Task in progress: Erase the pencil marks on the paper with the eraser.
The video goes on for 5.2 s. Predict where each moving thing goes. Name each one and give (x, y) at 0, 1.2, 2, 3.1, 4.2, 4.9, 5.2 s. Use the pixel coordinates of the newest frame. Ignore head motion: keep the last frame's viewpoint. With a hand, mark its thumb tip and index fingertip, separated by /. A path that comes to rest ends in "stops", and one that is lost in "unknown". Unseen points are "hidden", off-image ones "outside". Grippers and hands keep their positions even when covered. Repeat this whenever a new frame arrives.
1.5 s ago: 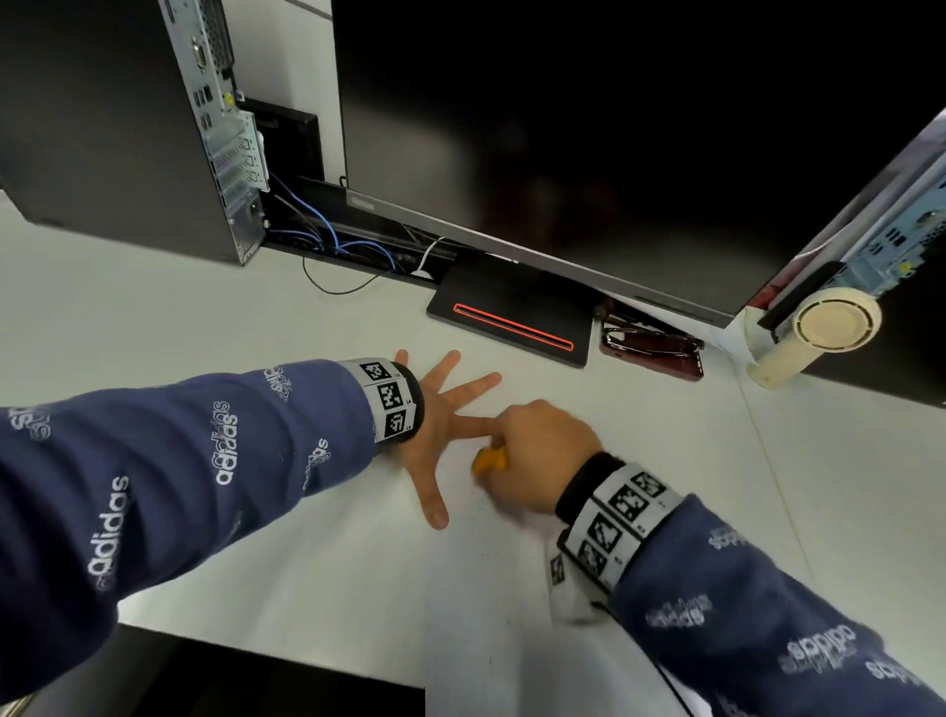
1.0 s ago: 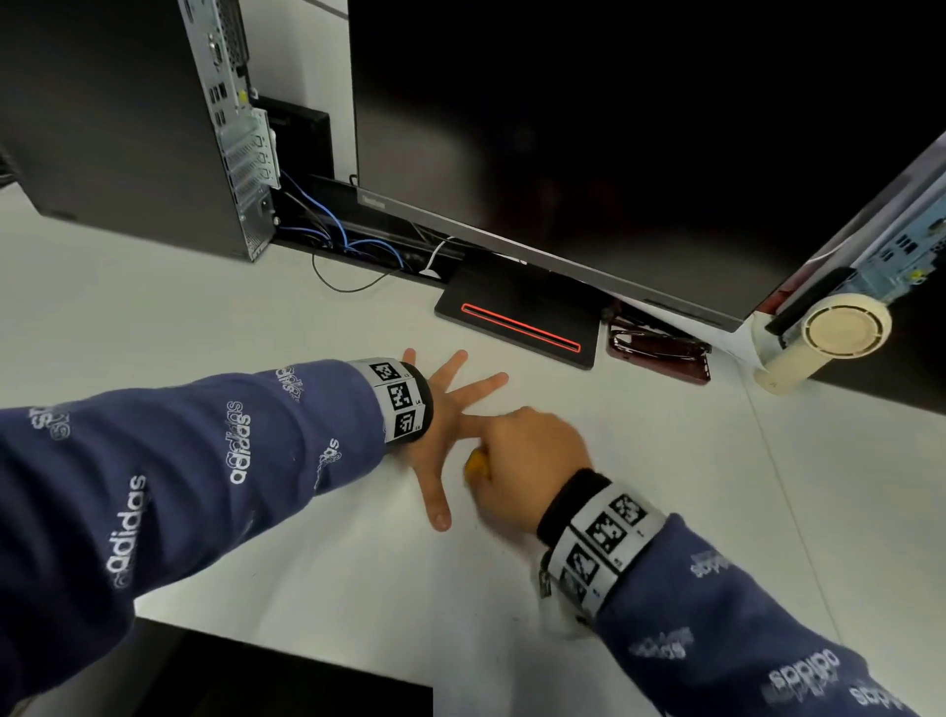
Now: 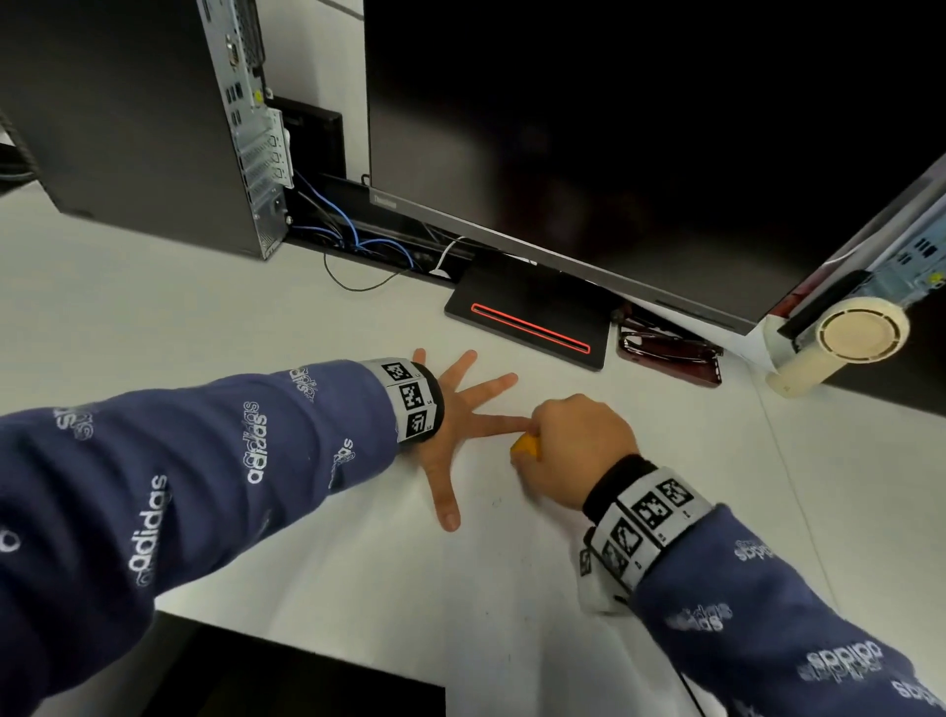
orange eraser: (525, 446) (517, 501) (521, 505) (564, 454) (591, 482) (565, 449) (539, 475)
white sheet of paper: (544, 569) (544, 569) (544, 569) (544, 569) (521, 523) (500, 545) (495, 547)
left hand: (451, 530)/(531, 416) (450, 529)/(531, 417) (451, 529)/(530, 416) (455, 528)/(531, 416) (441, 485)/(547, 414) (453, 537)/(543, 429) (452, 538)/(541, 428)
right hand: (517, 445)/(536, 455) (510, 499)/(534, 508) (517, 500)/(541, 513) (552, 451)/(575, 463) (570, 487)/(580, 480) (548, 449)/(569, 447) (524, 476)/(532, 467)

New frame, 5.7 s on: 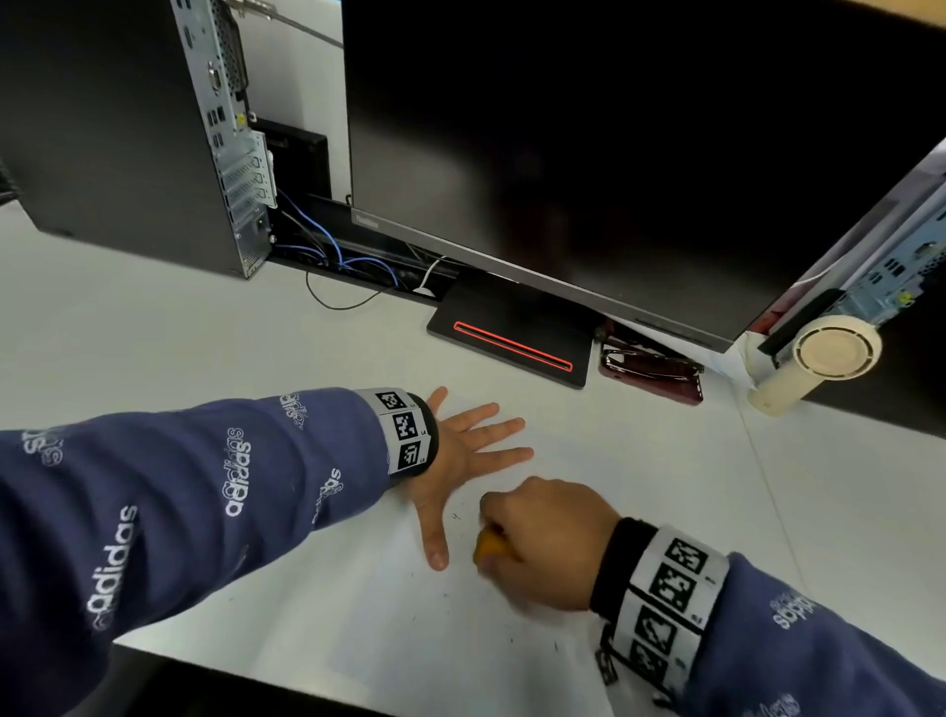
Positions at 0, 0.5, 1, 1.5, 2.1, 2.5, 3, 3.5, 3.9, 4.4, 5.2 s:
orange eraser: (492, 547) (520, 467) (463, 527) (509, 475) (488, 559) (489, 561) (542, 501) (575, 489) (556, 494) (511, 530) (514, 538)
white sheet of paper: (473, 571) (473, 571) (473, 571) (473, 571) (473, 571) (473, 571) (473, 571) (485, 567) (492, 589) (479, 591) (479, 591)
left hand: (430, 566)/(524, 448) (436, 561)/(518, 447) (433, 564)/(521, 442) (436, 563)/(519, 445) (434, 564)/(524, 446) (433, 565)/(526, 449) (432, 567)/(527, 450) (427, 561)/(529, 455) (457, 582)/(546, 467) (458, 587)/(546, 464) (449, 589)/(547, 465)
right hand: (480, 553)/(501, 548) (505, 465)/(527, 465) (460, 528)/(481, 541) (499, 473)/(519, 480) (477, 565)/(506, 566) (479, 566)/(514, 574) (525, 508)/(553, 509) (559, 493)/(584, 498) (543, 496)/(563, 502) (508, 522)/(527, 532) (511, 535)/(533, 546)

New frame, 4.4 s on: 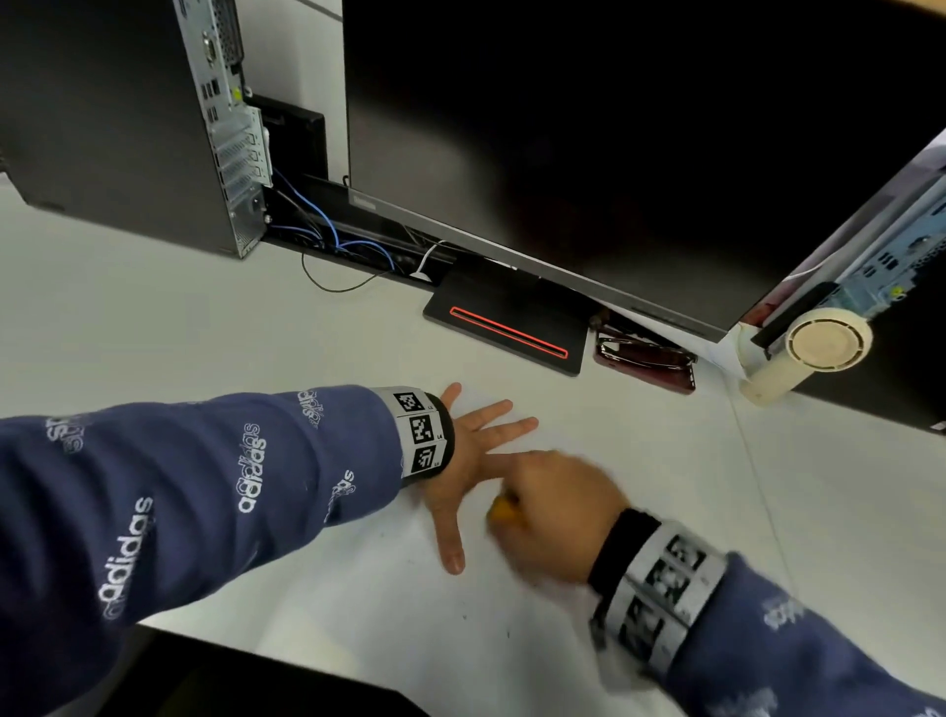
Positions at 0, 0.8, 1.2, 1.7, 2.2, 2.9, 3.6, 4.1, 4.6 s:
orange eraser: (504, 512) (507, 520) (524, 521) (487, 599) (505, 592) (505, 575) (584, 497) (570, 542) (558, 476)
white sheet of paper: (473, 565) (473, 565) (473, 565) (473, 565) (473, 565) (473, 565) (482, 558) (461, 544) (448, 524)
left hand: (450, 567)/(540, 449) (441, 569)/(540, 451) (441, 567)/(540, 449) (440, 570)/(540, 448) (440, 569)/(540, 448) (439, 569)/(541, 450) (442, 568)/(516, 454) (413, 501)/(491, 480) (481, 541)/(544, 437)
right hand: (500, 504)/(519, 515) (504, 516)/(525, 528) (518, 519)/(536, 528) (482, 591)/(514, 593) (502, 582)/(533, 585) (505, 571)/(533, 580) (568, 492)/(600, 515) (556, 533)/(591, 564) (543, 472)/(572, 481)

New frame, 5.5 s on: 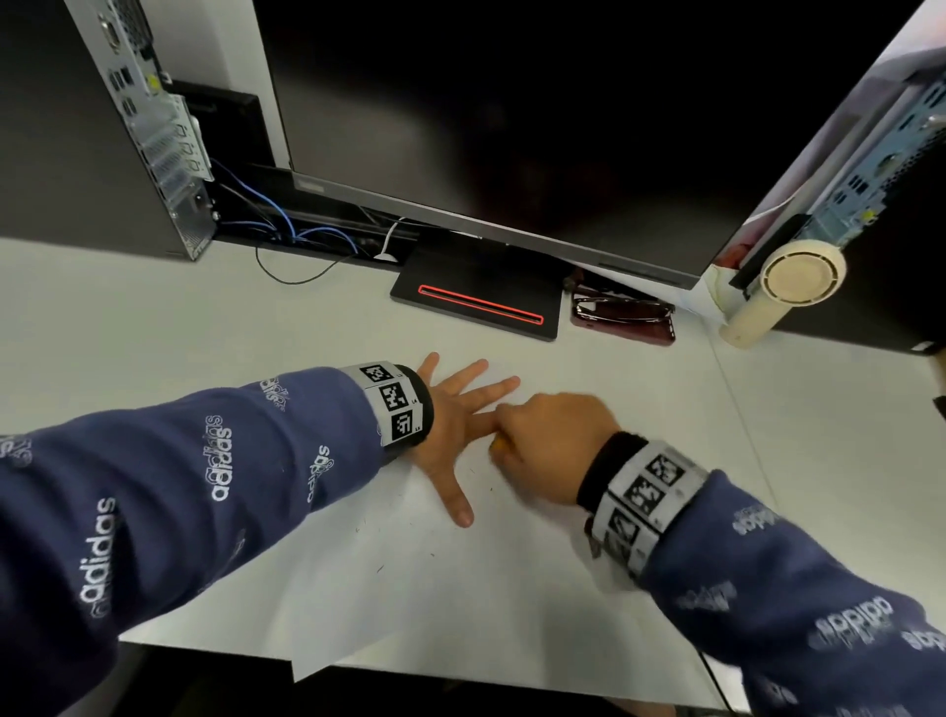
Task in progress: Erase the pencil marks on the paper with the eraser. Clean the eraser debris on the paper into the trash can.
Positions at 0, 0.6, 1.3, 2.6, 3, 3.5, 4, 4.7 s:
orange eraser: (501, 442) (515, 428) (529, 464) (547, 438) (560, 456) (585, 469) (638, 469) (650, 491)
white sheet of paper: (429, 510) (429, 510) (432, 510) (445, 510) (458, 518) (458, 518) (458, 518) (421, 534)
left hand: (462, 524)/(519, 408) (447, 535)/(518, 408) (372, 561)/(484, 427) (351, 567)/(438, 424) (356, 570)/(447, 430) (355, 572)/(446, 430) (353, 574)/(447, 429) (323, 562)/(409, 461)
right hand: (492, 434)/(502, 427) (498, 420)/(507, 417) (515, 459)/(542, 470) (525, 430)/(561, 456) (559, 451)/(576, 482) (567, 467)/(600, 483) (615, 473)/(636, 482) (573, 468)/(584, 456)

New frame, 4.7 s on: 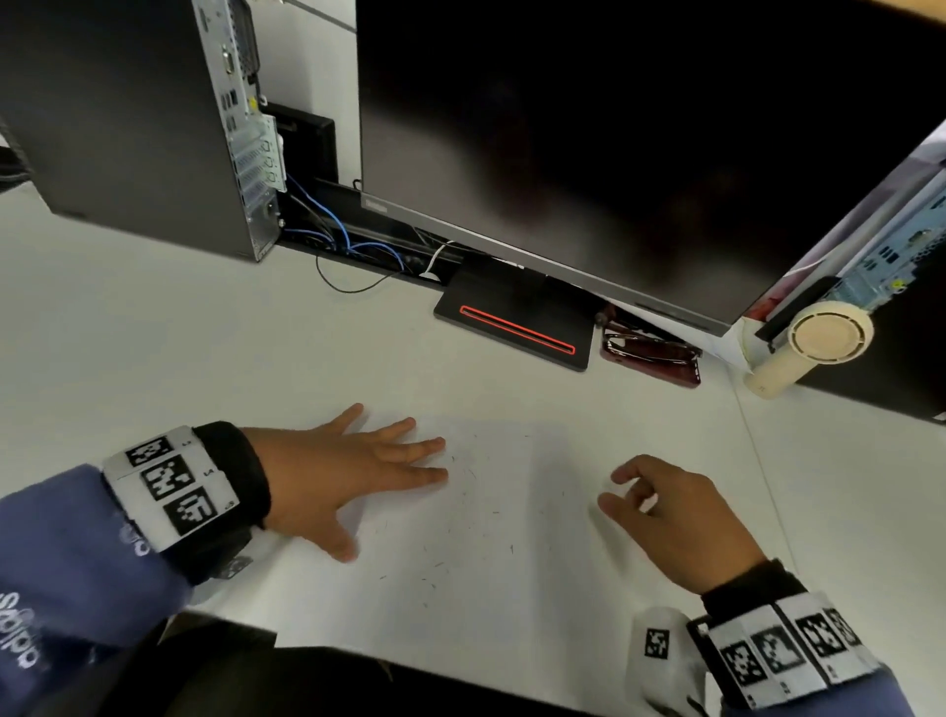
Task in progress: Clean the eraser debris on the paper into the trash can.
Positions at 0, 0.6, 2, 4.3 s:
orange eraser: (669, 526) (675, 545) stops
white sheet of paper: (451, 540) (394, 546) outside outside
left hand: (358, 555)/(445, 469) (290, 622)/(320, 525) outside (80, 711)/(90, 682)
right hand: (599, 494)/(609, 484) (511, 527)/(530, 475) outside/(232, 699) (91, 677)/(82, 692)

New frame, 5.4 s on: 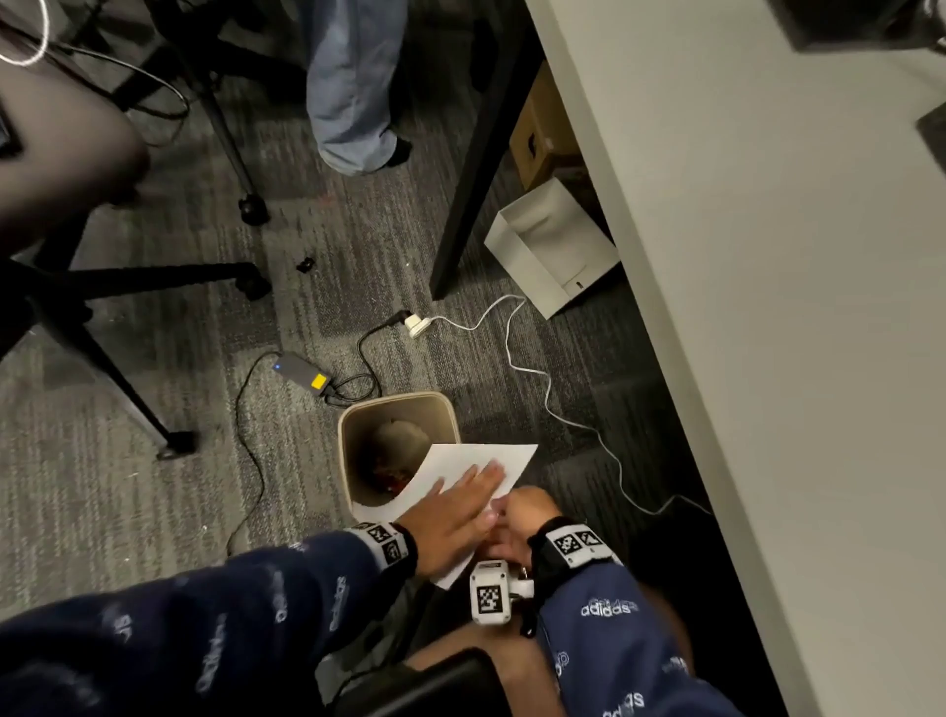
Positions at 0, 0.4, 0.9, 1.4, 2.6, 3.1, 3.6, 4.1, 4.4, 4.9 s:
white sheet of paper: (451, 488) (469, 519) (456, 524) (448, 496) outside outside outside outside outside outside
left hand: (482, 503)/(476, 471) (464, 481)/(457, 460) (415, 486)/(404, 470) (371, 475)/(369, 474) (802, 545)/(745, 528) outside outside outside outside outside
right hand: (495, 511)/(479, 508) (504, 517)/(487, 512) (506, 519)/(494, 513) (519, 514)/(504, 504) outside outside outside outside outside outside

